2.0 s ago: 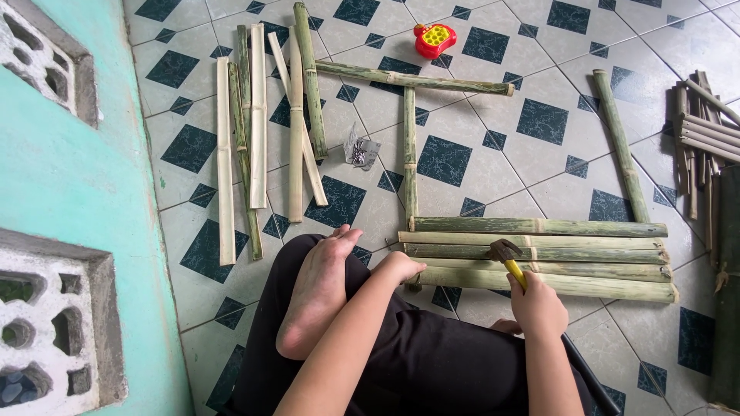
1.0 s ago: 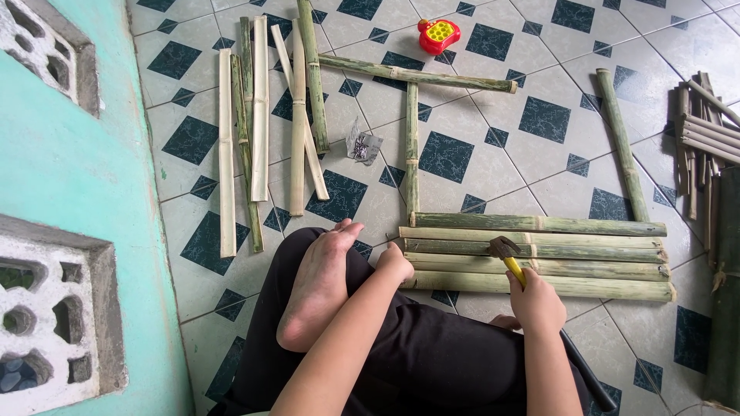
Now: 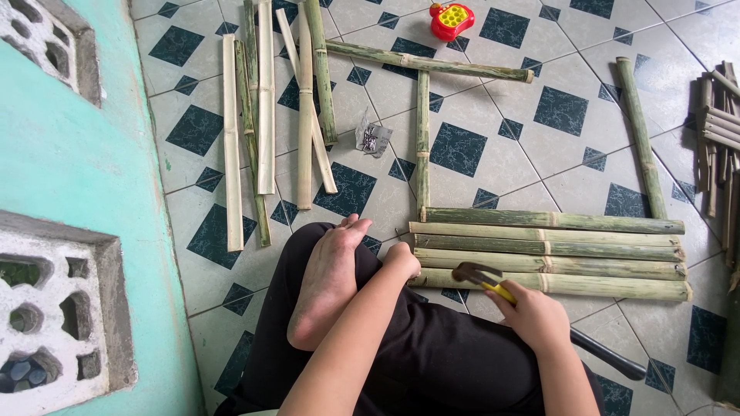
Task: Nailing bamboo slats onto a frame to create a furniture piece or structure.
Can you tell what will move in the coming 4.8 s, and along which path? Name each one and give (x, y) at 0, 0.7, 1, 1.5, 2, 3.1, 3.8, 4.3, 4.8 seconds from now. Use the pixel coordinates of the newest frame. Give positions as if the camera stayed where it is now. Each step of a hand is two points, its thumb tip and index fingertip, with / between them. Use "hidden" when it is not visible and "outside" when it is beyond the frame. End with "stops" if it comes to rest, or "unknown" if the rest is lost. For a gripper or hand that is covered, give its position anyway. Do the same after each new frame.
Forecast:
claw hammer with yellow and black handle: (539, 318) (509, 307) (510, 309) (508, 305) (500, 304) (509, 303) (584, 326) (595, 319) (594, 319)
left hand: (412, 276)/(405, 265) (414, 275)/(407, 277) (417, 279)/(404, 277) (407, 263)/(400, 258) (418, 242)/(405, 239) (417, 241)/(407, 232) (426, 237)/(412, 238) (435, 245)/(412, 234) (429, 241)/(414, 240)
right hand: (488, 296)/(503, 299) (471, 302)/(481, 292) (470, 307)/(482, 298) (469, 301)/(478, 287) (467, 304)/(474, 294) (467, 301)/(478, 290) (547, 294)/(561, 298) (552, 277)/(568, 282) (557, 277)/(569, 283)

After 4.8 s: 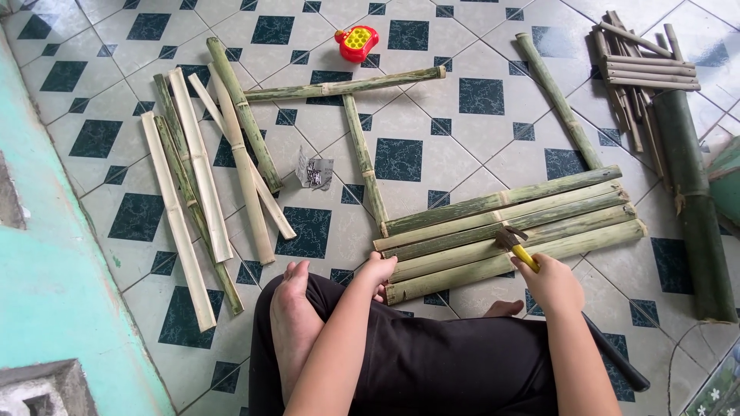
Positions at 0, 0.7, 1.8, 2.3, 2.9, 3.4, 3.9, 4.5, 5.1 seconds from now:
left hand: (394, 258)/(381, 260) (392, 253)/(379, 257) (401, 250)/(384, 247) (397, 246)/(383, 239) (391, 245)/(377, 239) (391, 261)/(377, 241) (390, 227)/(390, 218) (397, 244)/(390, 215) (389, 237)/(389, 219)
right hand: (513, 264)/(528, 265) (516, 262)/(527, 263) (525, 257)/(533, 260) (528, 260)/(536, 264) (531, 255)/(540, 259) (530, 255)/(542, 273) (533, 260)/(545, 279) (532, 258)/(545, 275) (541, 259)/(545, 267)

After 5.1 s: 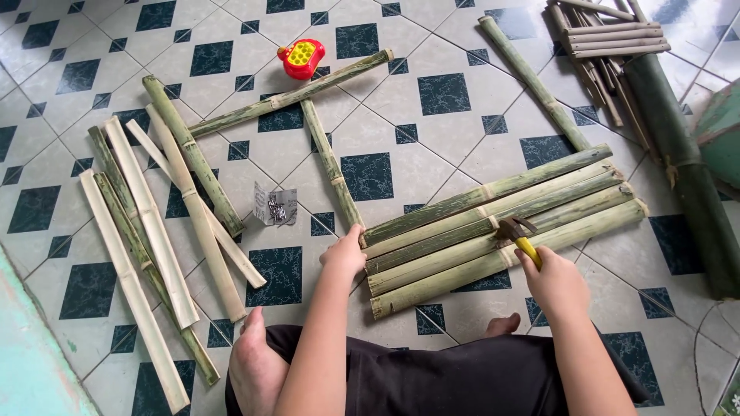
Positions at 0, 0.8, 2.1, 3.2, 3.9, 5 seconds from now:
claw hammer with yellow and black handle: (561, 292) (556, 290) (456, 292) (466, 289) (461, 287) (449, 269)
left hand: (365, 254)/(362, 234) (356, 231)/(352, 216) (350, 240)/(348, 228) (355, 247)/(341, 234) (353, 252)/(342, 238) (354, 266)/(342, 251)
right hand: (525, 257)/(531, 263) (520, 251)/(536, 268) (418, 283)/(423, 273) (415, 306)/(424, 291) (412, 299)/(432, 290) (396, 251)/(416, 258)

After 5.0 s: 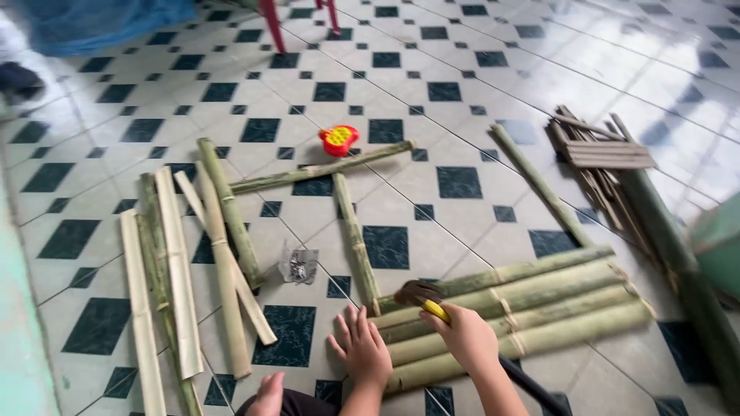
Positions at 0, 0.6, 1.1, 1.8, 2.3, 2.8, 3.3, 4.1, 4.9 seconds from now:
claw hammer with yellow and black handle: (474, 341) (464, 345) (464, 353) (458, 362) (455, 359) (457, 363) (460, 365) (459, 363) (463, 335)
left hand: (373, 328)/(362, 310) (367, 325)/(358, 307) (362, 317)/(352, 300) (365, 315)/(354, 299) (368, 312)/(352, 296) (371, 310)/(353, 295) (376, 312)/(352, 294) (364, 314)/(354, 298) (359, 309)/(354, 295)
right hand: (423, 317)/(441, 326) (414, 331)/(434, 338) (420, 347)/(435, 342) (416, 348)/(435, 348) (412, 344)/(433, 343) (418, 350)/(435, 344) (420, 353)/(435, 345) (413, 338)/(438, 351) (409, 321)/(423, 317)

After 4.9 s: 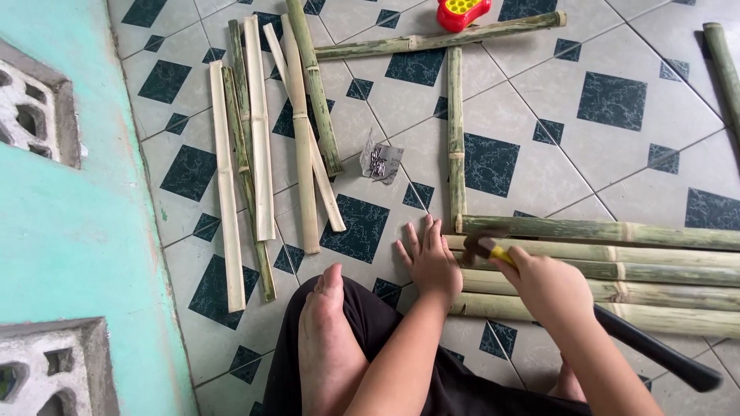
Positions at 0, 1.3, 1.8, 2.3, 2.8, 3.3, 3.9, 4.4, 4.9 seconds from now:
claw hammer with yellow and black handle: (567, 299) (545, 320) (550, 323) (557, 329) (549, 329) (543, 332) (556, 337) (553, 335) (551, 330)
left hand: (443, 237)/(439, 221) (443, 246)/(439, 229) (446, 244)/(444, 225) (443, 252)/(437, 228) stops
right hand: (503, 266)/(519, 265) (497, 275)/(517, 270) (498, 281)/(521, 280) (502, 287)/(532, 298) (498, 288)/(523, 286) (491, 290)/(509, 292) (504, 294)/(524, 302) (497, 293)/(527, 298) (498, 292)/(524, 297)

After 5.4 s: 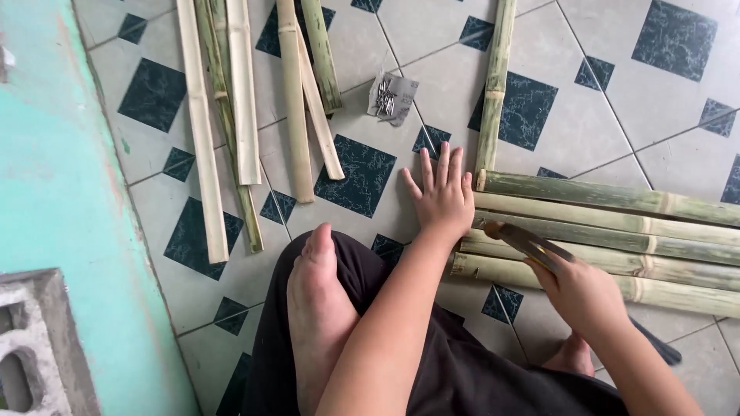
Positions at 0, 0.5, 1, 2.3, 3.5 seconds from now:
claw hammer with yellow and black handle: (587, 300) (567, 299) (570, 300) (573, 286) (569, 300)

